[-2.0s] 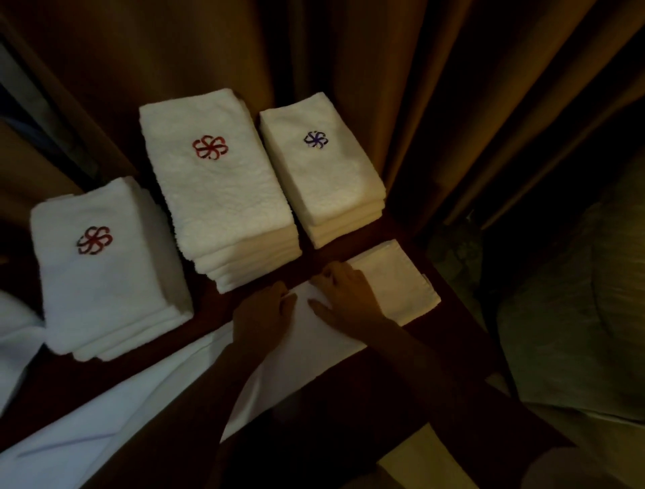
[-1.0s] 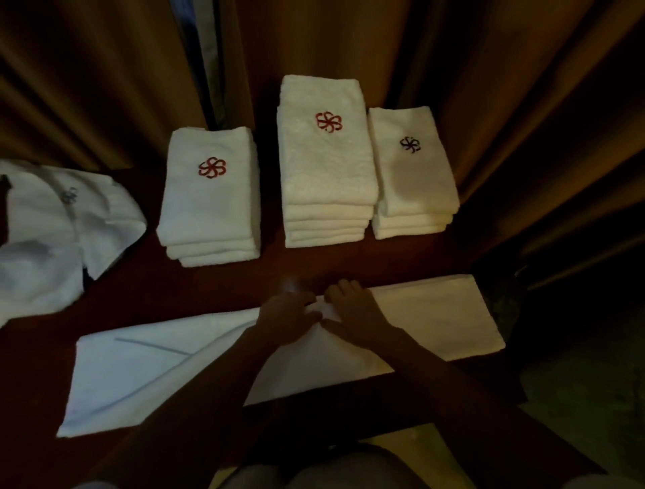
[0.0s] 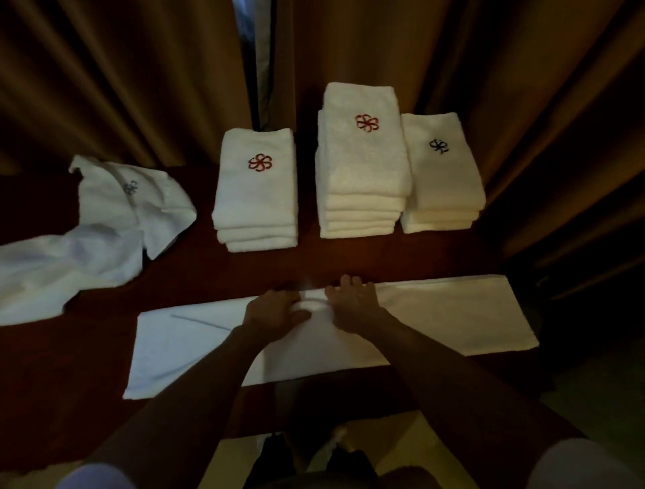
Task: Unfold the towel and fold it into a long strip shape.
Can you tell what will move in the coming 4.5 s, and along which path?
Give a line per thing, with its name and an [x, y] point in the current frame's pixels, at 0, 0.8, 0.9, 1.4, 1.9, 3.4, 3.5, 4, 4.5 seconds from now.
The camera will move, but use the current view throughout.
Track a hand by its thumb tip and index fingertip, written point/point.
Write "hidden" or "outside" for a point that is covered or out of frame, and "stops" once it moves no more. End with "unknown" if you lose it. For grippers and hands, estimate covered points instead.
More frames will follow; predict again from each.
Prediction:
white towel with red flower emblem: [322, 338] [312, 332] [313, 332] [305, 327] [315, 328] [328, 327] [329, 326] [341, 324] [337, 326]
left hand: [310, 309]/[301, 295] [241, 306]/[229, 307] [222, 309]/[212, 310] [166, 303]/[158, 306] [151, 306]/[132, 302] [478, 333]/[452, 299] [474, 331]/[448, 303] [463, 328]/[448, 297] [422, 323]/[408, 295]
right hand: [333, 310]/[331, 287] [319, 299]/[327, 292] [319, 298]/[326, 290] [316, 296]/[329, 286] [315, 295]/[340, 291] [478, 284]/[492, 271] [476, 304]/[477, 287] [472, 313]/[479, 290] [434, 323]/[437, 299]

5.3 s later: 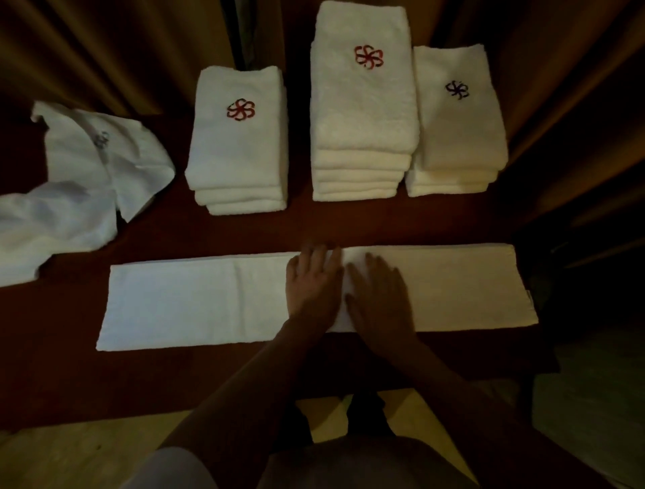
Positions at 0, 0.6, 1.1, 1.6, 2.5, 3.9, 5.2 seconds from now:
white towel with red flower emblem: [317, 294] [317, 294] [307, 295] [303, 295] [291, 296] [280, 296] [277, 293]
left hand: [338, 273]/[331, 254] [278, 295]/[277, 266] [247, 294]/[244, 265] [156, 273]/[144, 253] [132, 266]/[139, 261] [130, 284]/[140, 290] [236, 301]/[219, 310]
right hand: [352, 293]/[358, 264] [351, 299]/[356, 267] [275, 296]/[289, 264] [277, 296]/[290, 266] [246, 257]/[254, 256] [201, 289]/[206, 273] [170, 220]/[163, 239]

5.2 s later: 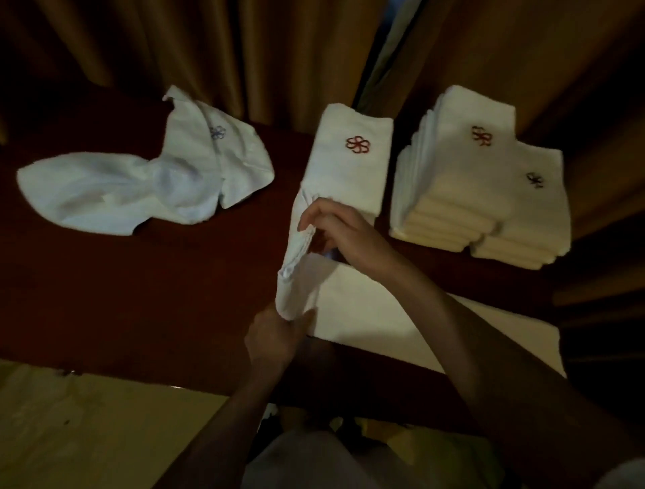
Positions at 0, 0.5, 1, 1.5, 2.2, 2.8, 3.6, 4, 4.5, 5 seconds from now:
white towel with red flower emblem: [368, 308] [423, 327] [442, 331] [436, 330] [433, 331] [432, 331] [428, 332] [429, 330] [425, 331] [424, 327]
left hand: [314, 305]/[288, 310] [316, 315]/[300, 315] [346, 341]/[324, 283] [354, 260]/[360, 256] [358, 275]/[344, 274] [349, 278]/[330, 274] [402, 319]/[390, 282] [415, 324]/[410, 295] [402, 351]/[403, 311] [407, 330]/[408, 307]
right hand: [313, 219]/[303, 234] [418, 295]/[425, 274] [422, 311]/[444, 289] [424, 309]/[446, 288] [424, 314]/[442, 296] [418, 321]/[432, 304] [416, 312]/[430, 293] [506, 330]/[522, 322] [525, 333]/[535, 333] [514, 292]/[510, 285]

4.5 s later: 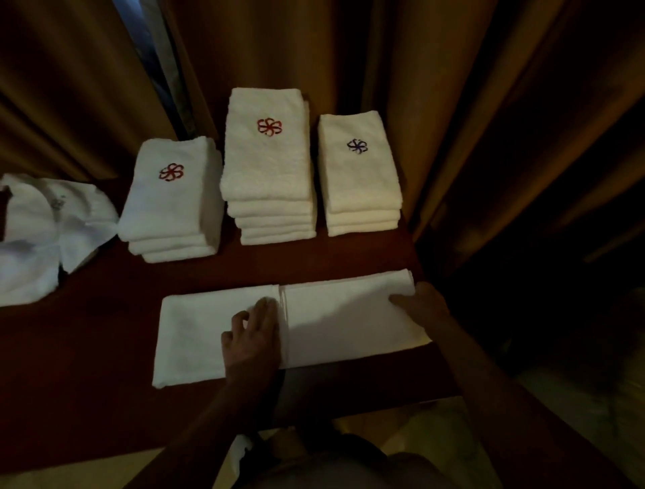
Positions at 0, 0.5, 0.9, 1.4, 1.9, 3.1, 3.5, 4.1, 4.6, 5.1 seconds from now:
white towel with red flower emblem: [294, 326] [256, 327] [212, 332] [197, 335] [214, 331] [228, 328] [232, 343] [212, 350] [149, 291] [136, 172]
left hand: [276, 353]/[268, 314] [261, 333]/[262, 310] [215, 345]/[203, 329] [130, 323]/[171, 325] [172, 317]/[167, 324] [157, 304]/[145, 296] [178, 331]/[148, 351] [178, 334]/[176, 334] [123, 274]/[121, 264] [101, 141]/[108, 140]
right hand: [389, 294]/[408, 289] [308, 267]/[305, 261] [167, 307]/[170, 306] [153, 330]/[159, 327] [230, 306]/[222, 305] [246, 322]/[253, 293] [239, 302]/[269, 293] [201, 325]/[227, 323] [173, 263]/[182, 256] [157, 140]/[170, 143]

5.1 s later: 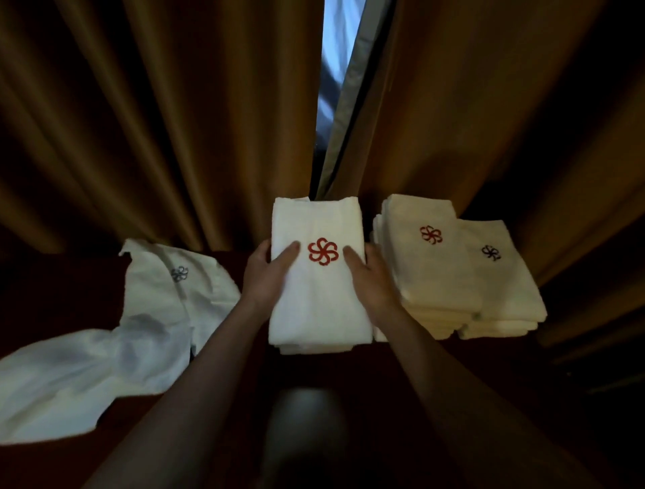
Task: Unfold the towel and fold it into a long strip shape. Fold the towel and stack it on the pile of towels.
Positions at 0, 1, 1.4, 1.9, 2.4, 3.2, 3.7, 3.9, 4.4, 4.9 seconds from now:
white towel with blue flower emblem: [136, 338] [136, 338] [136, 338] [136, 338] [136, 338] [107, 350] [68, 413] [88, 432] outside outside
left hand: [299, 243]/[292, 238] [298, 249]/[305, 262] [301, 249]/[311, 259] [288, 273]/[285, 281] [192, 314]/[181, 308] [67, 348]/[85, 348] outside/[18, 354] [65, 390]/[38, 375] outside outside
right hand: [347, 245]/[350, 246] [344, 259]/[349, 256] [347, 259]/[350, 259] [337, 272]/[358, 260] [217, 304]/[220, 288] [174, 356]/[197, 361] [54, 362]/[40, 330] [85, 362]/[96, 359] outside outside

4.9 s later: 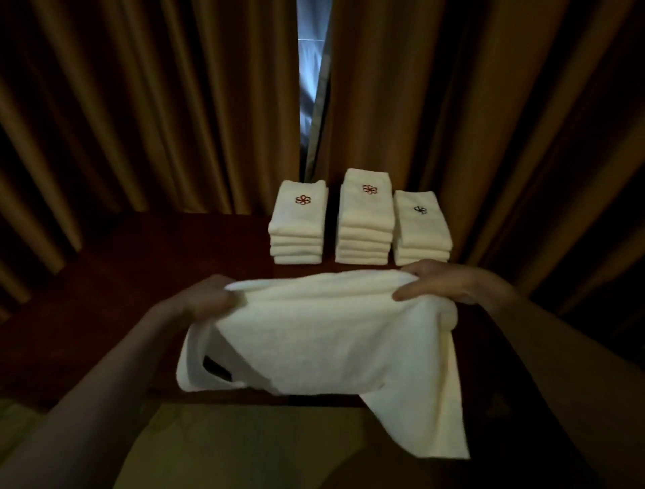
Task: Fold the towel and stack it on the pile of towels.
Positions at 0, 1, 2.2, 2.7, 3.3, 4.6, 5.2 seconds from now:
white towel with blue flower emblem: [333, 343] [341, 342] [340, 351] [341, 347] [325, 346] [338, 325] [332, 331]
left hand: [238, 298]/[250, 300] [252, 262]/[253, 257] [217, 289]/[210, 286] [230, 295]/[200, 300] [386, 335]/[383, 320] [423, 324]/[438, 304] [444, 318]/[446, 300]
right hand: [392, 299]/[387, 288] [407, 254]/[418, 255] [420, 300]/[439, 285] [441, 307]/[440, 284] [430, 303]/[438, 294] [459, 250]/[462, 251] [457, 276]/[457, 275]

